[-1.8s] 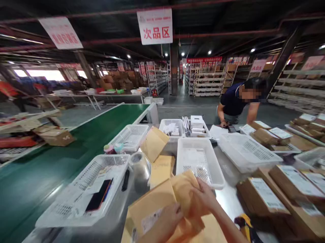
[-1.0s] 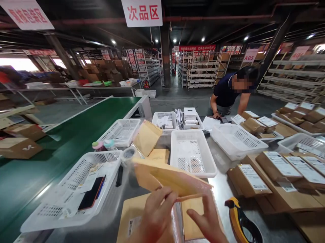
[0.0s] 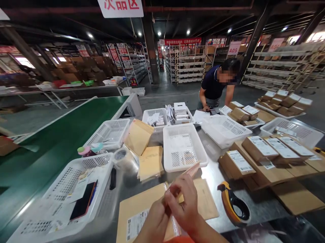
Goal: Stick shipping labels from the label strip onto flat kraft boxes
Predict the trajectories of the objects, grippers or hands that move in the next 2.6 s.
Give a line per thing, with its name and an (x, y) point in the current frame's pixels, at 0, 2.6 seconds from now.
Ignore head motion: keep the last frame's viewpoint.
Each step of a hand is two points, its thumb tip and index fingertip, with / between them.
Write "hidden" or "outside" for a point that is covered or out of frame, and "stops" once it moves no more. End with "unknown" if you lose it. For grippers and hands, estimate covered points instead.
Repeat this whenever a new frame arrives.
large kraft padded mailer: (182, 196) (175, 207)
right hand: (170, 192)/(171, 194) (232, 182)/(224, 183)

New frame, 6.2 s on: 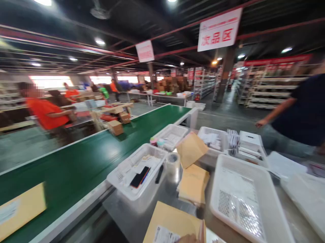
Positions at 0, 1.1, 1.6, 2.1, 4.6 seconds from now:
large kraft padded mailer: (173, 227) outside (219, 239) outside outside

